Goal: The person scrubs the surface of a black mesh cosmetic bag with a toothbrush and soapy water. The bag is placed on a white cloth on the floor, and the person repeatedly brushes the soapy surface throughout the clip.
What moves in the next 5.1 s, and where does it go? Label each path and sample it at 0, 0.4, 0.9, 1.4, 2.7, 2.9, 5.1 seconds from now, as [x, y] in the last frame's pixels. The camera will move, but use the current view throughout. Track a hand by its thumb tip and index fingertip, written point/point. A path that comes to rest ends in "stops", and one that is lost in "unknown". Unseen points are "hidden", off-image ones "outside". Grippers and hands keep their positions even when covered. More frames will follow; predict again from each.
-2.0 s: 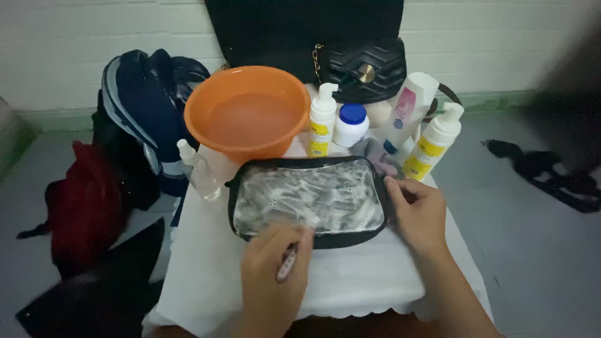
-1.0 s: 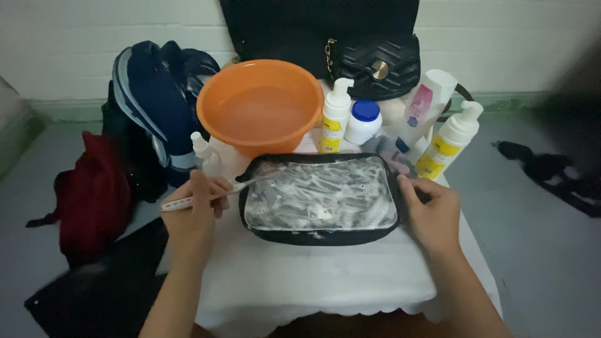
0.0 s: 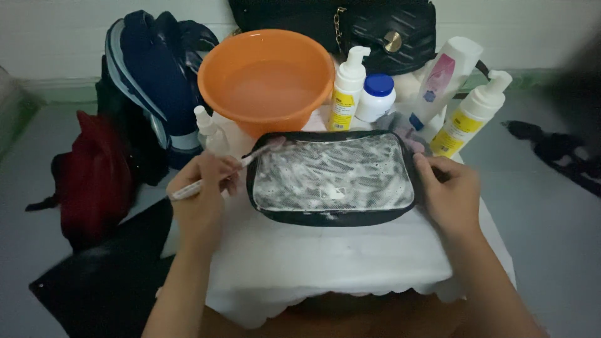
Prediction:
white and pink toothbrush: [230, 169] [237, 187] [241, 186] [239, 186] [232, 172] [234, 179] [238, 182]
left hand: [207, 147]/[233, 176] [207, 150]/[233, 192] [216, 152]/[237, 187] [212, 153]/[232, 189] [208, 148]/[231, 182] stops

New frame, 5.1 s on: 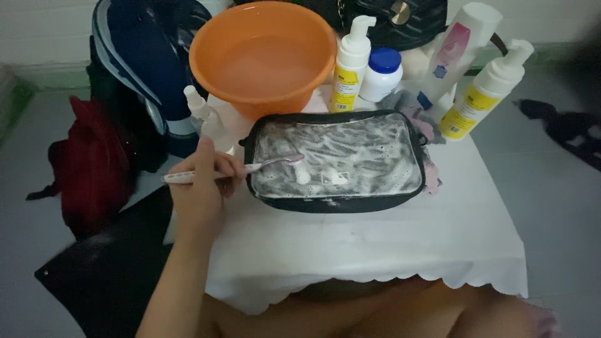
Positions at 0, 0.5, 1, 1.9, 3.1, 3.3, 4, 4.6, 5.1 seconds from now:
left hand: [203, 135]/[230, 173] [206, 135]/[231, 174] [207, 137]/[229, 172] [202, 137]/[224, 175] [214, 136]/[232, 167] [219, 137]/[239, 170] [205, 135]/[227, 169] [208, 138]/[226, 175] [213, 143]/[227, 171]

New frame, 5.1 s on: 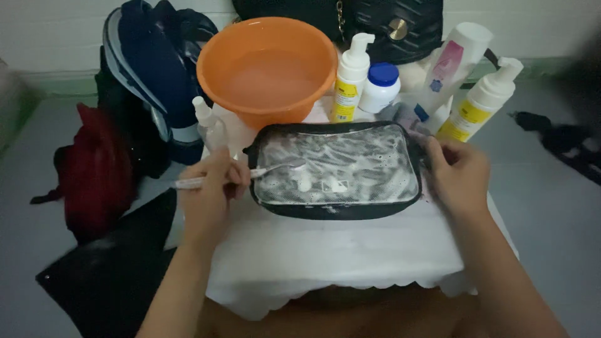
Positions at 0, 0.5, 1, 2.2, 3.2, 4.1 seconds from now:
white and pink toothbrush: [240, 176] [236, 176] [234, 178] [214, 174] [202, 175] [203, 176]
left hand: [215, 151]/[228, 177] [208, 147]/[223, 177] [218, 150]/[224, 179] [182, 144]/[202, 175] [170, 145]/[191, 180] [173, 145]/[195, 174]

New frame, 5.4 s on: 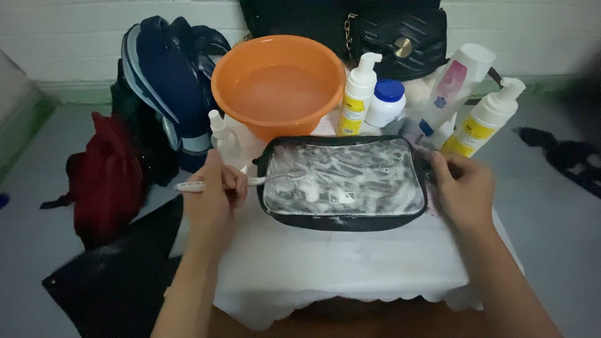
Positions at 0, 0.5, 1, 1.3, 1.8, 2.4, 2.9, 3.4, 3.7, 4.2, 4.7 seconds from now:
white and pink toothbrush: [242, 182] [242, 175] [231, 175] [230, 175] [238, 181] [243, 167] [245, 170] [246, 166] [251, 174] [271, 193] [270, 195]
left hand: [212, 151]/[228, 187] [215, 148]/[229, 181] [205, 148]/[227, 179] [204, 149]/[226, 183] [202, 151]/[228, 185] [219, 143]/[241, 177] [228, 146]/[250, 176] [202, 158]/[243, 170] [221, 186]/[249, 179] [270, 203]/[271, 194] [275, 200]/[277, 208]

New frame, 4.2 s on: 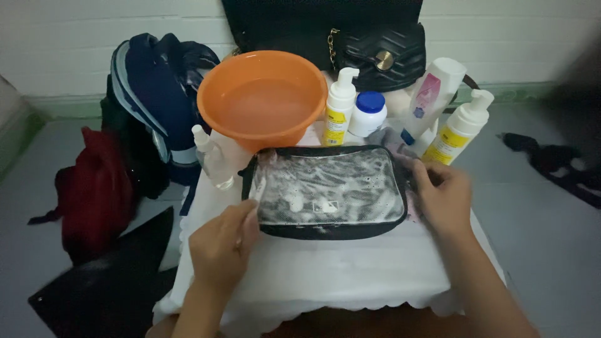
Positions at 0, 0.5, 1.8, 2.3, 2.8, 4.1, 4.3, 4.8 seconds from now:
white and pink toothbrush: [254, 205] [253, 207] [263, 229] [264, 258] [279, 280] [335, 256] [362, 269] [350, 262]
left hand: [253, 215]/[254, 206] [257, 212]/[260, 220] [267, 237]/[266, 248] [261, 264]/[260, 269] [257, 289]/[262, 292] [346, 284]/[347, 275] [370, 286]/[362, 291] [357, 281]/[354, 280]

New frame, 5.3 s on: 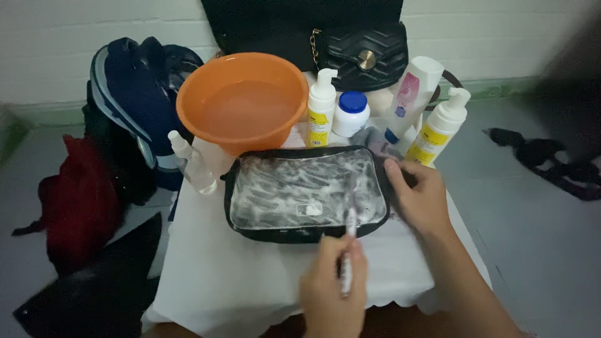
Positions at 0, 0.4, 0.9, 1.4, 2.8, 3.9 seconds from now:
white and pink toothbrush: [349, 235] [310, 264] [312, 248] [271, 248] [246, 241] [216, 206]
left hand: [357, 251]/[355, 252] [321, 276]/[317, 282] [315, 256]/[314, 258] [277, 258]/[277, 260] [231, 243]/[240, 243] [203, 204]/[215, 212]
right hand: [388, 164]/[387, 181] [387, 163]/[390, 185] [388, 163]/[398, 189] [387, 162]/[386, 182] [386, 167]/[386, 183] [388, 165]/[386, 175]

